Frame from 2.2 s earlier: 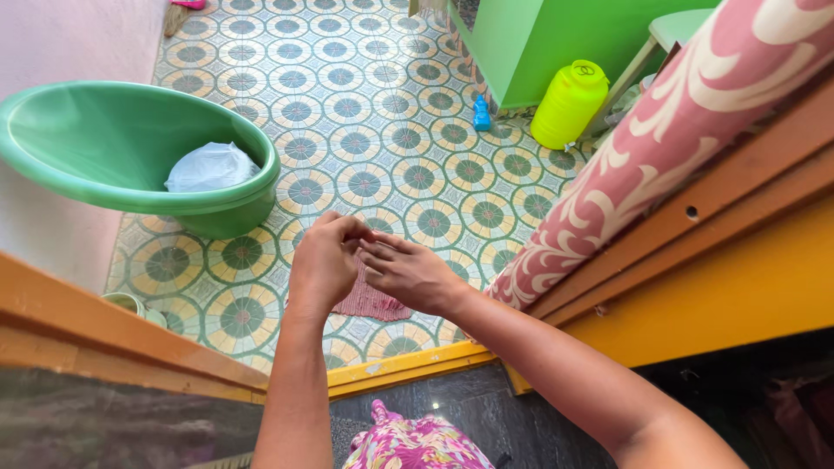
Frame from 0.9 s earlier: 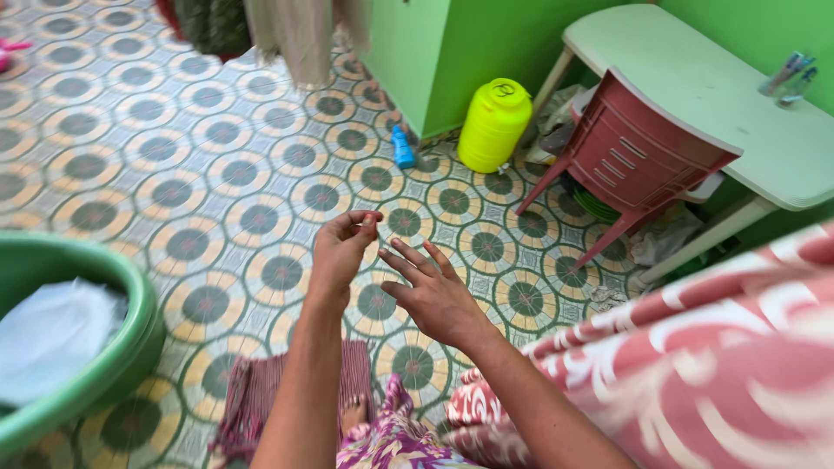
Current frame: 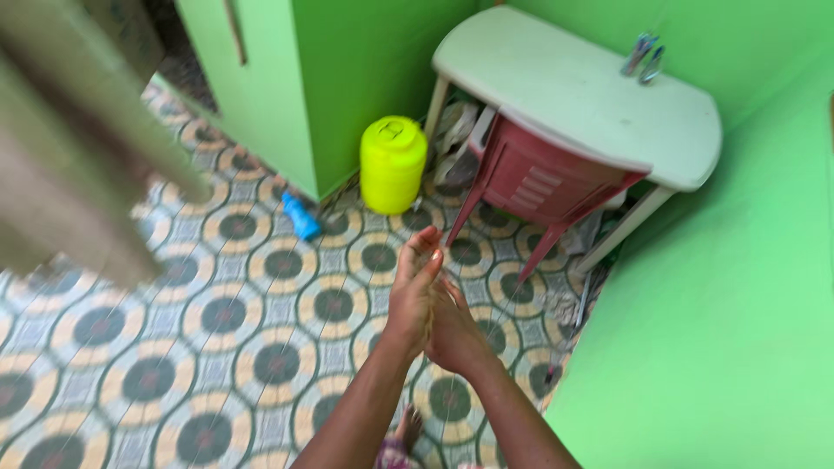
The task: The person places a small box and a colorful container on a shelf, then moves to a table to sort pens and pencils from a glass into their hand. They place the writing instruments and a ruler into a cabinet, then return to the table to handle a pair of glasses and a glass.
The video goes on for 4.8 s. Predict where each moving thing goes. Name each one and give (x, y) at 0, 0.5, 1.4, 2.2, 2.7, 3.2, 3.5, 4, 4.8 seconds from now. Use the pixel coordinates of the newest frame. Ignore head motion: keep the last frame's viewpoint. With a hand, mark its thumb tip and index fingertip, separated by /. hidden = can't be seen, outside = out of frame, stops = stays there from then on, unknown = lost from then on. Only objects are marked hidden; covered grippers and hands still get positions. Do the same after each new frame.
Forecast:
clear ribbed glass: (650, 68) (650, 68) (650, 68) (650, 68) (650, 68) (650, 68) (655, 73) (635, 77) (611, 80)
dark-framed eyeglasses: hidden hidden hidden (656, 68) (656, 68) (656, 68) (657, 67) (636, 72) (614, 72)
left hand: (436, 252)/(440, 232) (526, 177)/(548, 188) (567, 149)/(556, 151) (608, 152)/(595, 152) (603, 151)/(583, 137) (619, 155)/(586, 129) stops
right hand: (421, 328)/(405, 292) (481, 232)/(480, 193) (567, 169)/(567, 165) (628, 145)/(627, 144) (640, 125)/(638, 126) (651, 91)/(656, 82) (650, 84)/(659, 72) (642, 83)/(641, 80) (641, 67)/(646, 55)

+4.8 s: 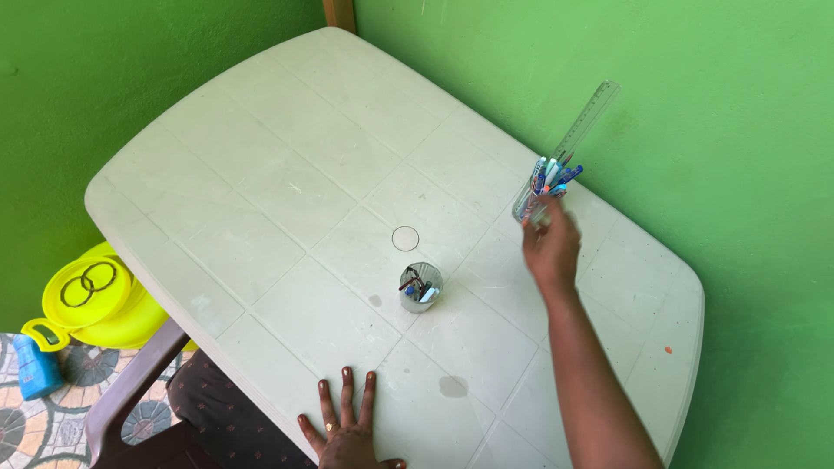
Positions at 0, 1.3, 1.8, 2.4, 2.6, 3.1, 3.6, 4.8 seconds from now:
clear ribbed glass: (533, 205) (467, 368) (433, 403) (428, 402) (428, 399) (428, 394) (429, 395) (420, 401)
clear plastic ruler: (573, 138) (499, 323) (454, 355) (449, 361) (503, 350) (520, 377) (482, 394) (486, 444)
bunch of pens and pencils: (545, 186) (475, 361) (435, 394) (431, 388) (431, 388) (430, 385) (423, 381) (380, 368)
left hand: outside/(371, 374) (405, 463)/(370, 365) outside/(359, 393) (445, 452)/(391, 373) (463, 439)/(406, 362) (468, 409)/(445, 365) (455, 394)/(444, 384) (402, 353)/(399, 345)
right hand: (526, 224)/(542, 197) (439, 376)/(467, 354) (403, 409)/(433, 387) (448, 365)/(453, 348) (516, 347)/(513, 339) (527, 331)/(524, 334) (491, 354)/(498, 342) (424, 365)/(416, 391)

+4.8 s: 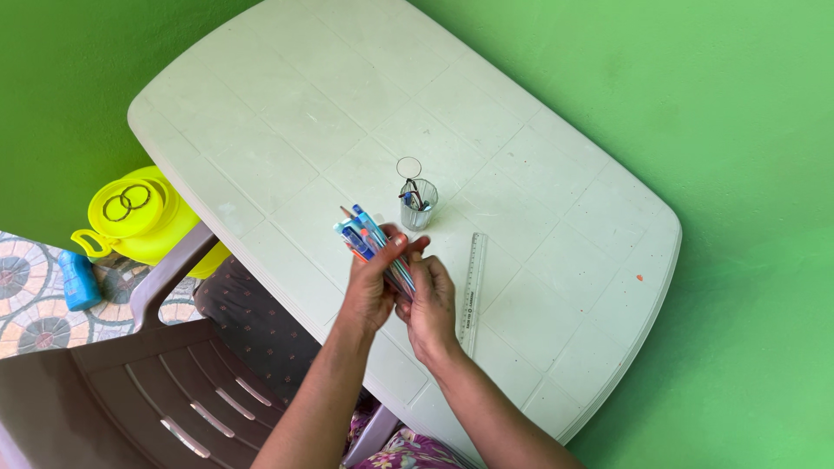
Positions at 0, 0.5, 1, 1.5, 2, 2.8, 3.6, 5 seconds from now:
clear ribbed glass: (412, 287) (419, 292) (419, 292) (419, 292) (460, 242) (455, 233) stops
bunch of pens and pencils: (379, 253) (340, 264) (349, 270) (359, 282) (358, 281) (358, 282) (383, 302) (352, 267)
black pen: hidden (414, 291) (414, 268) (363, 275) (361, 275) hidden hidden hidden
blue-capped white pen: (413, 202) (413, 202) (413, 202) (413, 202) (413, 202) (421, 185) (385, 297) hidden
left hand: (398, 237)/(397, 235) (355, 225)/(353, 237) (359, 235)/(366, 244) (371, 243)/(372, 256) (374, 253)/(375, 255) (363, 250)/(370, 251) (404, 280)/(401, 285) (392, 254)/(377, 260)
right hand: (416, 256)/(409, 278) (419, 289)/(428, 279) (416, 252)/(428, 248) (389, 275)/(400, 255) (446, 252)/(455, 217) (419, 172)/(418, 156) (393, 204)/(355, 226) (390, 248)/(363, 243)

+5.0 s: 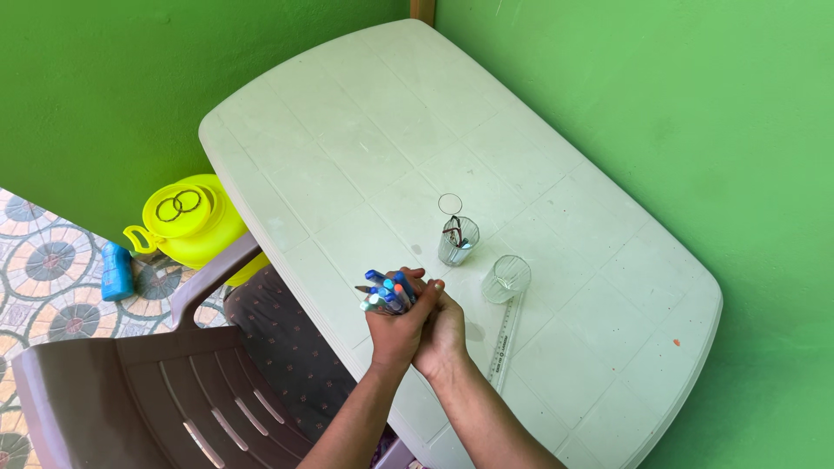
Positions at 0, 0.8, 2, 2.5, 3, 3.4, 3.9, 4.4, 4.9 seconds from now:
clear ribbed glass: (457, 242) (457, 242) (457, 242) (457, 242) (457, 242) (458, 241) (421, 271) (419, 285) (405, 291)
bunch of pens and pencils: (392, 296) (385, 288) (366, 299) (364, 304) (364, 312) (362, 312) (369, 304) (363, 304) (347, 311)
dark-framed eyeglasses: (455, 233) (455, 233) (454, 230) (468, 222) (435, 324) (443, 322) stops
small pen caps: hidden hidden hidden hidden (455, 243) (455, 242) (419, 274) (437, 289) (452, 304)
left hand: (434, 289)/(419, 293) (426, 277)/(413, 286) (385, 275)/(385, 282) (396, 282)/(380, 293) (396, 294)/(382, 297) (387, 297)/(381, 297) (403, 284)/(383, 268) (404, 292)/(383, 267) (384, 295)/(369, 269)
right hand: (431, 282)/(406, 274) (436, 281)/(405, 281) (458, 234)/(461, 216) (479, 215)/(481, 204) (428, 317)/(426, 308) (443, 252)/(452, 230) (443, 268)/(446, 248) (461, 274)/(445, 258) (460, 284)/(445, 274)

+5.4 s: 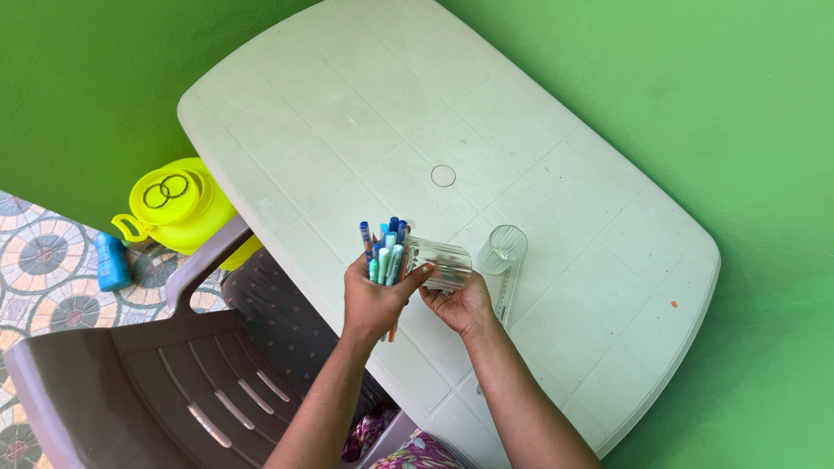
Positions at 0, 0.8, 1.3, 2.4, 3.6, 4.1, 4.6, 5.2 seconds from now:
clear ribbed glass: (437, 264) (396, 262) (395, 266) (429, 268) (419, 269) (419, 247) (429, 241) (422, 244)
bunch of pens and pencils: (386, 274) (338, 284) (340, 293) (387, 307) (379, 306) (361, 293) (348, 296) (370, 296)
small pen caps: (453, 275) (463, 275) (466, 275) (470, 260) (412, 279) (422, 244) (428, 241) (421, 242)
left hand: (430, 269)/(410, 251) (362, 261)/(365, 243) (360, 266)/(367, 251) (391, 272)/(393, 281) (380, 272)/(385, 281) (381, 266)/(382, 268) (377, 271)/(371, 277) (409, 285)/(408, 282)
right hand: (452, 264)/(437, 259) (466, 251)/(449, 251) (461, 269)/(453, 252) (484, 223)/(479, 214) (465, 256)/(455, 258) (439, 239)/(443, 252) (442, 232)/(449, 242) (414, 281)/(418, 260)

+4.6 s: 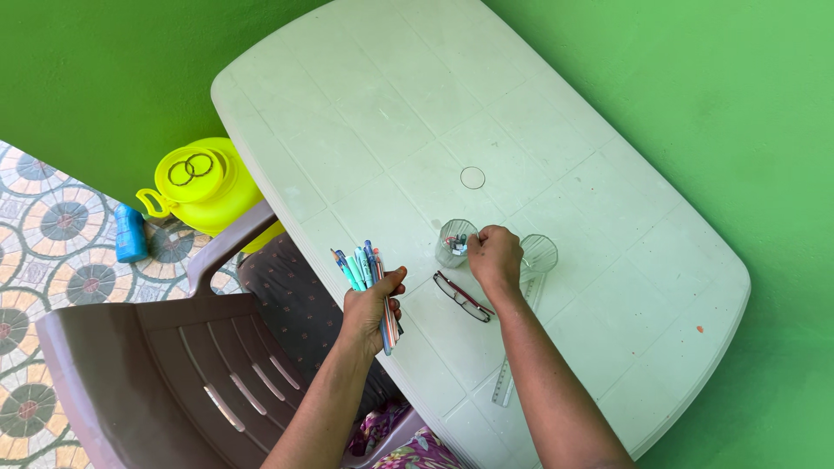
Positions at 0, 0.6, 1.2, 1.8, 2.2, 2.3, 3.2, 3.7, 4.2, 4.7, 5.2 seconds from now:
bunch of pens and pencils: (373, 293) (398, 296) (378, 316) (375, 312) (345, 291) (352, 293) (381, 313) (386, 327) (365, 302) (390, 338) (371, 361)
thin rubber band: hidden (444, 282) (434, 308) (439, 305) (427, 327) (425, 339) (413, 338) (405, 337) (421, 341) (401, 341) (371, 338)
left hand: (404, 271)/(396, 276) (439, 290)/(438, 285) (424, 308)/(417, 311) (420, 305)/(416, 303) (360, 263)/(372, 274) (358, 267)/(380, 268) (394, 265)/(374, 273) (370, 259)/(358, 263) (340, 254)/(328, 252) (388, 272)/(381, 271) (369, 295)/(365, 295)
right hand: (469, 236)/(475, 246) (445, 285)/(449, 264) (450, 309)/(444, 305) (480, 305)/(454, 269) (410, 357)/(437, 285) (391, 374)/(427, 291) (401, 348)/(416, 328) (388, 373)/(404, 342) (391, 378)/(419, 306) (386, 384)/(387, 319) (405, 389)/(402, 333)

